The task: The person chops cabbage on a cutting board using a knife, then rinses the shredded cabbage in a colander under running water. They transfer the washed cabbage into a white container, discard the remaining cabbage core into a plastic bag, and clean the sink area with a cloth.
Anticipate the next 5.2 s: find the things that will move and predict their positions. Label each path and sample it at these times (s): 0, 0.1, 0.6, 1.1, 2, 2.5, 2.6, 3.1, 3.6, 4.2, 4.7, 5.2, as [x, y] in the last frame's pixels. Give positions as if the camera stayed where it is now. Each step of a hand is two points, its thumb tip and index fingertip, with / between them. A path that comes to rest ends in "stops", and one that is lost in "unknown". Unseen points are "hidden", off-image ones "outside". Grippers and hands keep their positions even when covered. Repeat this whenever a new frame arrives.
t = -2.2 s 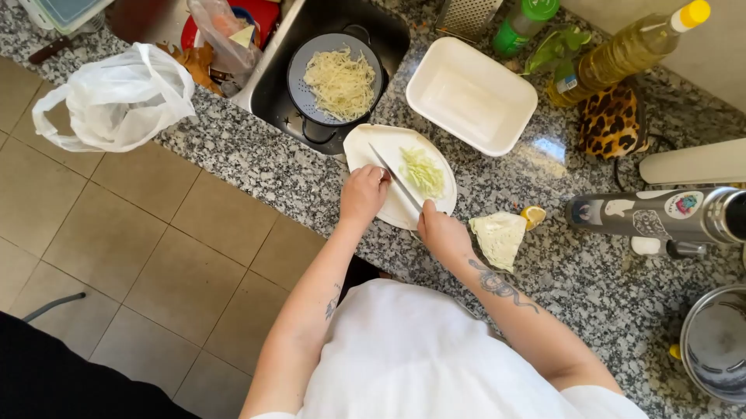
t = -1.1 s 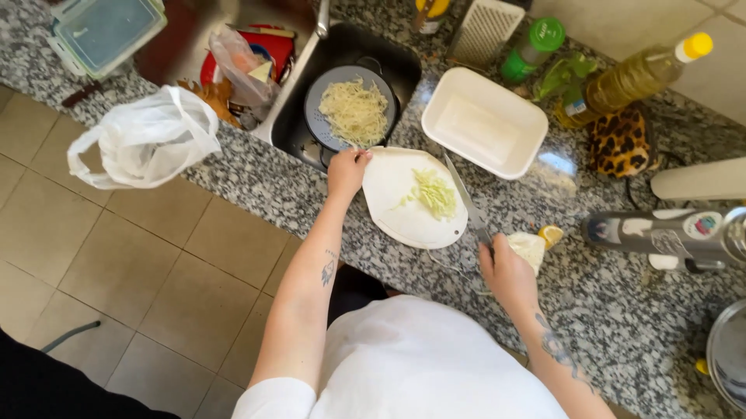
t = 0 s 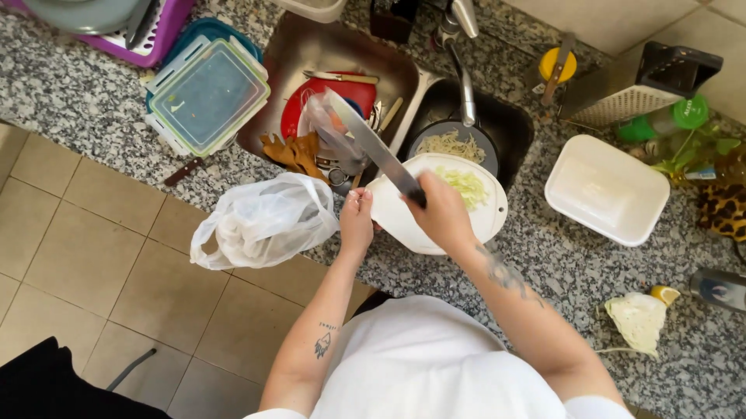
white plastic cutting board: [436, 204] [432, 205] [417, 176] [434, 172] [521, 253] [535, 257] stops
large black-handled knife: [379, 151] [348, 103] [483, 150] [479, 184] outside outside outside outside [740, 337] outside [726, 331] [720, 313]
small batch of chopped cabbage: [464, 187] [467, 187] [430, 159] [486, 169] hidden hidden hidden hidden hidden hidden hidden hidden
pile of shredded cabbage: [450, 145] [450, 145] [450, 145] [450, 145] [450, 145] [450, 145] [450, 145] [450, 145] [450, 145] [458, 163] [446, 173] [447, 164]
thin cabbage strand: [614, 349] [614, 349] [614, 349] [614, 349] [614, 349] [614, 349] [614, 349] [712, 408] outside hidden hidden hidden
left hand: [363, 192]/[371, 196] [361, 192]/[369, 196] [369, 172]/[370, 171] [420, 162]/[417, 161] [495, 227]/[492, 224] [581, 341]/[592, 328] [590, 338]/[593, 334] [676, 395]/[668, 390] [699, 416]/[699, 416] [495, 185]/[487, 165] [449, 170]/[469, 150] [473, 196]/[474, 160]
right hand: [400, 200]/[419, 192] [373, 163]/[396, 153] [483, 202]/[498, 205] [476, 224]/[474, 224] [724, 395]/outside [690, 384]/[707, 389] [676, 375]/[694, 372] [670, 376]/[683, 379] [665, 359]/[687, 366] [690, 353]/[702, 373] [660, 357]/[671, 374] [656, 345]/[665, 358]

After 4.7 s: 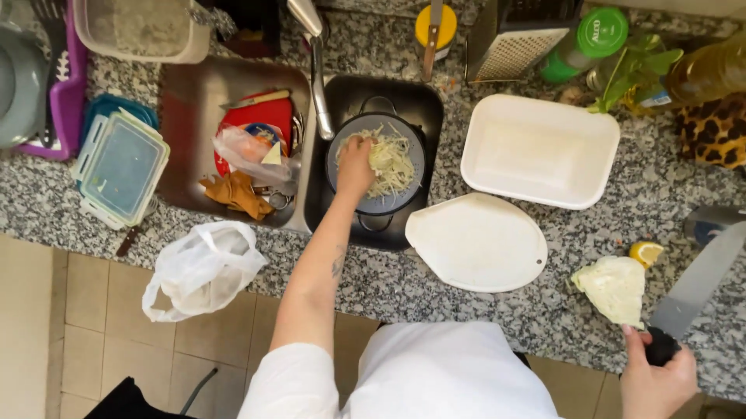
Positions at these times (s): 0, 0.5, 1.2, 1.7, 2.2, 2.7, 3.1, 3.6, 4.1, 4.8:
large black-handled knife: [694, 293] [674, 276] [665, 278] [667, 288] [665, 287] [659, 294] [682, 311] [676, 290] [670, 309] [670, 309]
left hand: [360, 172]/[375, 145] [381, 196]/[375, 158] [379, 199]/[378, 164] [372, 168]/[371, 137] [386, 177]/[375, 135] [390, 177]/[392, 144] [388, 205]/[397, 182] [360, 204]/[361, 206] [282, 41]/outside [289, 14]/outside
right hand: [632, 327]/[645, 346] [617, 318]/[630, 332] [612, 320]/[627, 333] [614, 329]/[630, 345] [616, 329]/[631, 342] [617, 338]/[630, 347] [662, 373]/[681, 370] [662, 345]/[691, 345] [496, 262]/[511, 250] [339, 172]/[330, 160]

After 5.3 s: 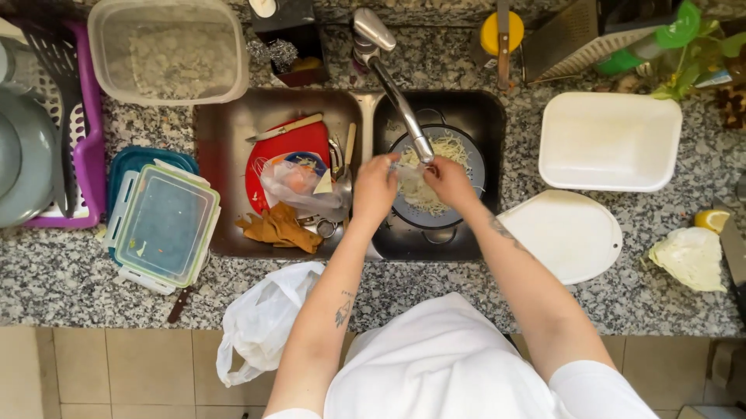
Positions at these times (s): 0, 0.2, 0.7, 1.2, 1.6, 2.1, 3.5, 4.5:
small cabbage leaf piece: [409, 176] [425, 178] [416, 180] [420, 194] [407, 188] [435, 206] [539, 134] [448, 240]
left hand: [395, 172]/[399, 157] [420, 178]/[419, 167] [409, 170]/[406, 167] [422, 183]/[409, 180] [406, 178]/[403, 175] [416, 184]/[416, 184] [418, 199]/[409, 221] [428, 208]/[425, 193]
right hand: [423, 173]/[423, 170] [435, 171]/[432, 169] [421, 200]/[422, 167] [429, 194]/[433, 188] [441, 190]/[442, 180] [438, 201]/[440, 195] [558, 123]/[561, 123] [450, 236]/[450, 228]

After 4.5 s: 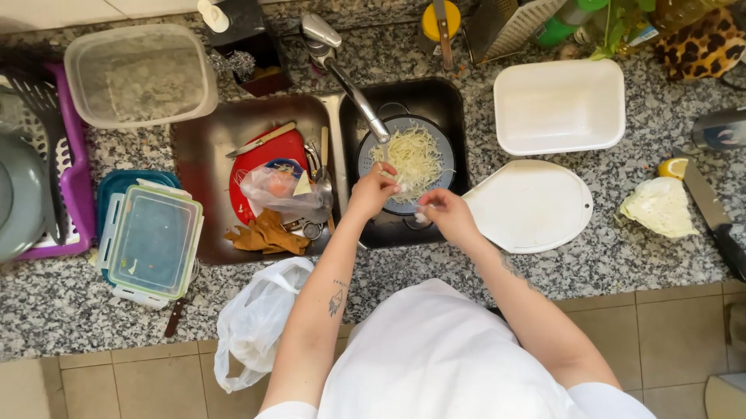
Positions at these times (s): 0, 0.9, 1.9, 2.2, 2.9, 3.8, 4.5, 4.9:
large black-handled knife: [713, 216] [713, 216] [713, 216] [713, 216] [713, 216] [603, 226] [557, 224] [561, 209]
small cabbage leaf piece: [421, 214] [401, 158] [449, 173] [431, 173] [534, 223] [562, 219] [550, 212] [555, 215]
left hand: [400, 189]/[395, 175] [399, 152]/[403, 160] [432, 169]/[433, 178] [434, 185]/[433, 184] [540, 228]/[544, 222] [557, 216]/[559, 214] stops
right hand: [422, 210]/[421, 202] [408, 157]/[408, 159] [456, 160]/[446, 142] [434, 175]/[438, 150] [707, 268]/[710, 252] [647, 274]/[645, 266] [602, 264]/[604, 256] [603, 250]/[603, 246]

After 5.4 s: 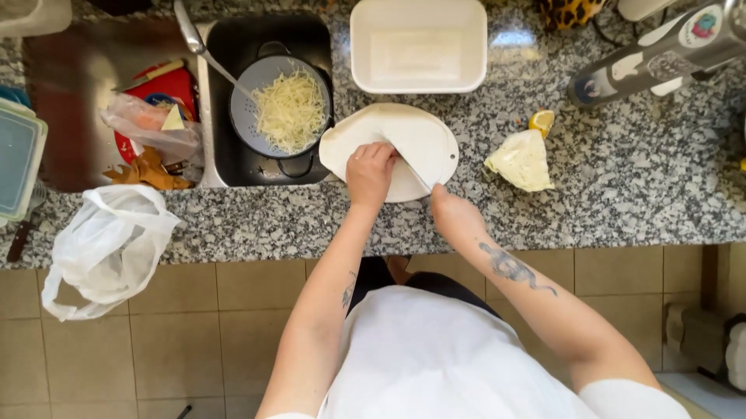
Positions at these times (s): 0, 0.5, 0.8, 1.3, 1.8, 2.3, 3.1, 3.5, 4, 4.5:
large black-handled knife: [413, 170] [412, 168] [412, 165] [409, 165] [408, 151] [403, 162] [473, 196] [421, 179] [335, 146] [394, 183]
pile of shredded cabbage: [289, 112] [289, 112] [289, 112] [289, 112] [289, 112] [289, 112] [289, 112] [289, 112] [301, 114] [310, 118]
small cabbage leaf piece: [396, 157] [395, 156] [395, 156] [395, 156] [393, 158] [394, 156] [400, 148] [355, 124] hidden hidden
left hand: [393, 159]/[393, 155] [394, 158]/[392, 158] [393, 158]/[391, 157] [394, 158]/[391, 158] [390, 158]/[390, 157] [392, 157]/[389, 159] [395, 151]/[394, 144] [360, 128]/[354, 120] [244, 101]/[248, 91] [274, 106]/[282, 74]
right hand: [438, 204]/[441, 201] [438, 206]/[442, 204] [444, 205]/[447, 194] [434, 202]/[440, 201] [433, 189]/[437, 190] [427, 199]/[434, 198] [491, 229]/[506, 207] [437, 215]/[445, 185] [338, 175]/[351, 151] [388, 219]/[413, 205]

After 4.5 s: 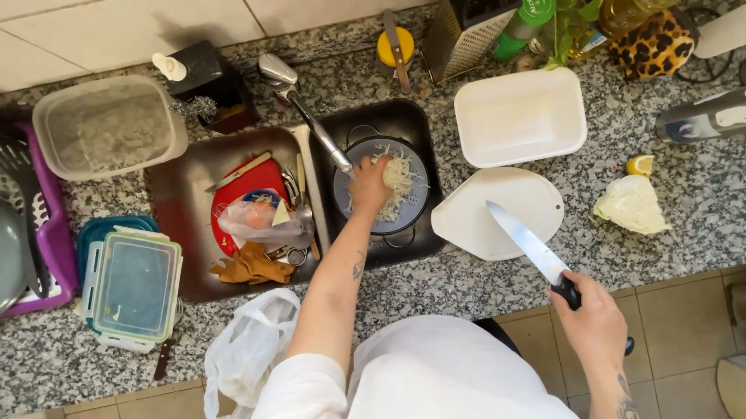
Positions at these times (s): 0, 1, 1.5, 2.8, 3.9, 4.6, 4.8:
left hand: [386, 190]/[390, 160] [367, 179]/[382, 154] [387, 212]/[400, 199] [384, 200]/[381, 189] [371, 180]/[375, 188] [398, 180]/[403, 174] [368, 183]/[375, 169]

